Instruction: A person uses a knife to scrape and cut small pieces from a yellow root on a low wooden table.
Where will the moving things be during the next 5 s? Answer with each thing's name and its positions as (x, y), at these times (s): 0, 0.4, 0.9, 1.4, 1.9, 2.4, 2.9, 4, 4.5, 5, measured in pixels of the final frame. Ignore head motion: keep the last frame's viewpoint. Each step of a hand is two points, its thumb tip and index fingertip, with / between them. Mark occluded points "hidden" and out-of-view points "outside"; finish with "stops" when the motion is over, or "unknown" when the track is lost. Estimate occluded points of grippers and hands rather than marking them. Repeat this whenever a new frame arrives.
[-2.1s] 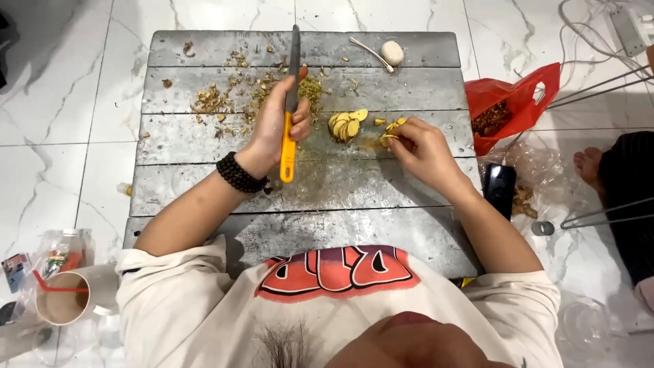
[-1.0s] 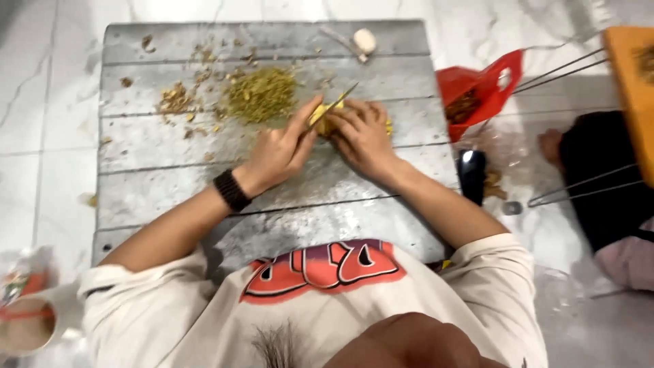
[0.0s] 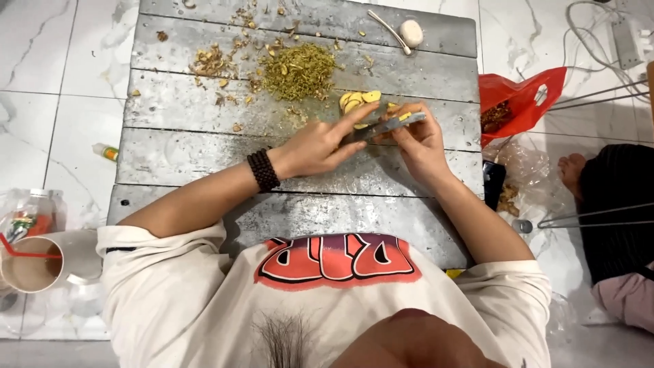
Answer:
knife with yellow handle: (356, 136) (358, 146) (359, 144) (360, 144) (362, 145) (362, 145) (364, 147) (362, 151) stops
yellow ginger root slice: hidden (392, 125) (393, 125) (393, 126) (396, 129) (396, 128) (394, 132) (392, 133) (386, 142) (386, 143)
left hand: (359, 142)/(374, 103) (361, 152)/(378, 114) (363, 151)/(384, 115) (363, 151)/(384, 117) (365, 150)/(387, 123) (364, 149)/(387, 124) (363, 150)/(387, 128) (363, 154)/(385, 136) stops
right hand: (394, 126)/(398, 119) (380, 141)/(394, 130) (394, 139)/(397, 131) (382, 146)/(389, 121) (377, 147)/(388, 125) (383, 146)/(409, 102) (378, 148)/(413, 92) (382, 151)/(416, 93) (382, 155)/(423, 93) (383, 153)/(421, 94)

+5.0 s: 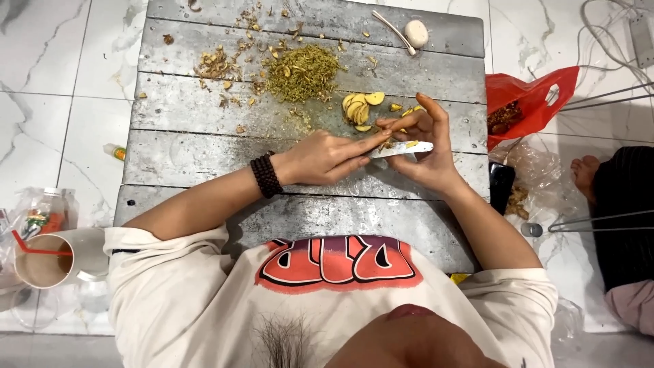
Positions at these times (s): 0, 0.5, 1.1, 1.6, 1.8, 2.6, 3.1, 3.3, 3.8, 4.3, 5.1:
yellow ginger root slice: (389, 143) (388, 143) (391, 146) (392, 151) (389, 151) (387, 156) (386, 152) (386, 151) (385, 154) (380, 155) (381, 151)
left hand: (364, 158)/(387, 134) (364, 157)/(386, 136) (365, 164)/(384, 145) (368, 162)/(392, 145) (365, 164)/(382, 152) (366, 163)/(383, 153) (367, 159)/(381, 144) (369, 159)/(380, 146) (369, 162)/(382, 148) (365, 161)/(378, 151) (364, 155)/(382, 135)
right hand: (386, 153)/(424, 93) (395, 140)/(391, 119) (397, 140)/(395, 129) (396, 141)/(397, 132) (393, 147)/(397, 134) (389, 151)/(392, 135) (390, 146)/(390, 130) (387, 147)/(387, 130) (387, 144)/(390, 127) (379, 153)/(386, 133) (387, 149)/(385, 131)

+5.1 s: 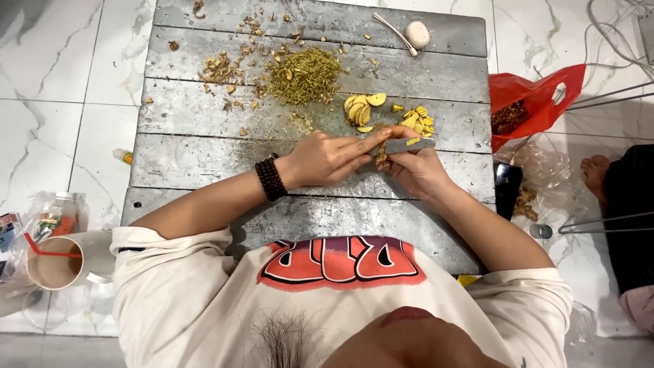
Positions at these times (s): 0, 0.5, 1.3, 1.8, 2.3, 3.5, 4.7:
right hand: (388, 150)/(386, 132) (388, 149)/(392, 134) (390, 155)/(387, 142) (384, 158)/(387, 138) (386, 154)/(388, 135) (385, 154)/(391, 140) (380, 154)/(384, 107)

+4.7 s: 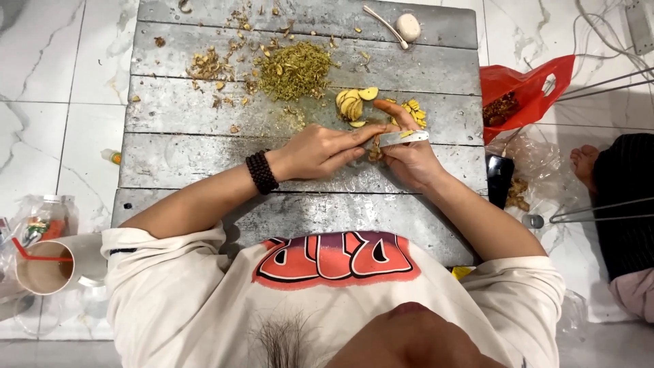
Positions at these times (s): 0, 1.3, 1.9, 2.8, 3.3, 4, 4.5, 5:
knife with yellow handle: (361, 144) (367, 150) (365, 153) (298, 84) (364, 152) (359, 154) (354, 138) (356, 141)
yellow ginger root slice: (375, 149) (386, 136) (385, 138) (385, 136) (385, 131) (382, 140) (375, 142) (381, 141)
left hand: (359, 152)/(381, 129) (363, 156)/(387, 122) (364, 159)/(389, 126) (292, 60)/(310, 23) (365, 158)/(386, 116) (364, 157)/(389, 125) (358, 136)/(378, 109) (362, 143)/(380, 98)
right hand: (375, 148)/(379, 100) (390, 145)/(388, 117) (389, 133)/(383, 118) (391, 140)/(393, 123) (391, 137)/(388, 113) (384, 144)/(376, 118) (384, 144)/(381, 124) (390, 137)/(387, 117)

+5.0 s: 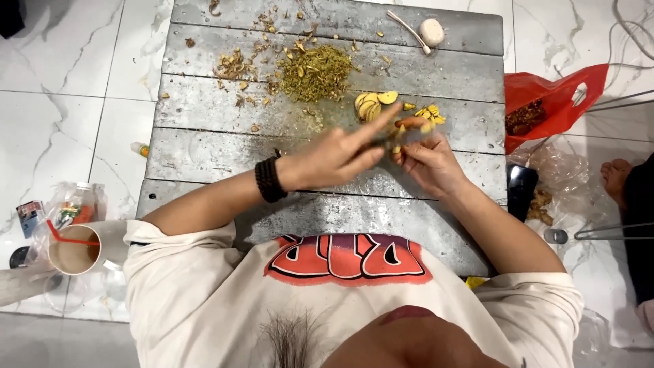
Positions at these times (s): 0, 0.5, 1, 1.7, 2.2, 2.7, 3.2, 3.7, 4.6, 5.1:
knife with yellow handle: (372, 145) (378, 156) (377, 154) (320, 111) (375, 158) (375, 162) (379, 161) (366, 135) stops
yellow ginger root slice: (398, 146) (398, 147) (395, 151) (395, 148) (400, 138) (399, 146) (400, 151) (400, 143) (386, 152) (386, 154)
left hand: (378, 148)/(397, 104) (377, 161)/(403, 127) (377, 161)/(403, 127) (337, 85)/(337, 46) (374, 159)/(395, 117) (376, 165)/(401, 129) (380, 167)/(403, 132) (368, 138)/(384, 104) (373, 157)/(367, 157) (373, 158)/(372, 159)
right hand: (407, 143)/(405, 123) (404, 150)/(404, 129) (400, 155)/(404, 134) (402, 150)/(404, 138) (408, 139)/(407, 123) (406, 144)/(407, 132) (410, 156)/(408, 138) (404, 147)/(405, 132) (388, 154)/(395, 140) (389, 157)/(394, 144)

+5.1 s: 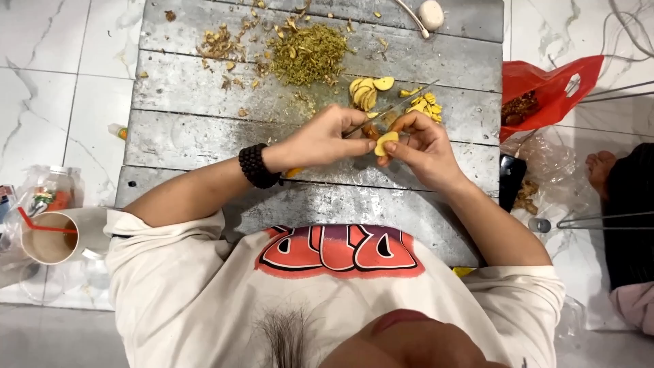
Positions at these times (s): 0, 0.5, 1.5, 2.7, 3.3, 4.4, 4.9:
knife with yellow handle: (366, 125) (362, 124) (367, 122) (363, 101) (364, 104) (378, 146) (380, 143)
yellow ginger root slice: (386, 143) (388, 139) (391, 136) (410, 111) (428, 106) (398, 135) (395, 147)
left hand: (375, 147)/(373, 148) (376, 147)/(378, 143) (373, 134)/(373, 141) (363, 108)/(379, 71) (370, 109)/(380, 68) (378, 149)/(403, 120) (379, 146)/(405, 120)
right hand: (389, 146)/(394, 133) (390, 144)/(397, 131) (397, 140)/(405, 125) (416, 115)/(420, 100) (436, 108)/(438, 94) (399, 152)/(398, 116) (397, 149)/(392, 133)

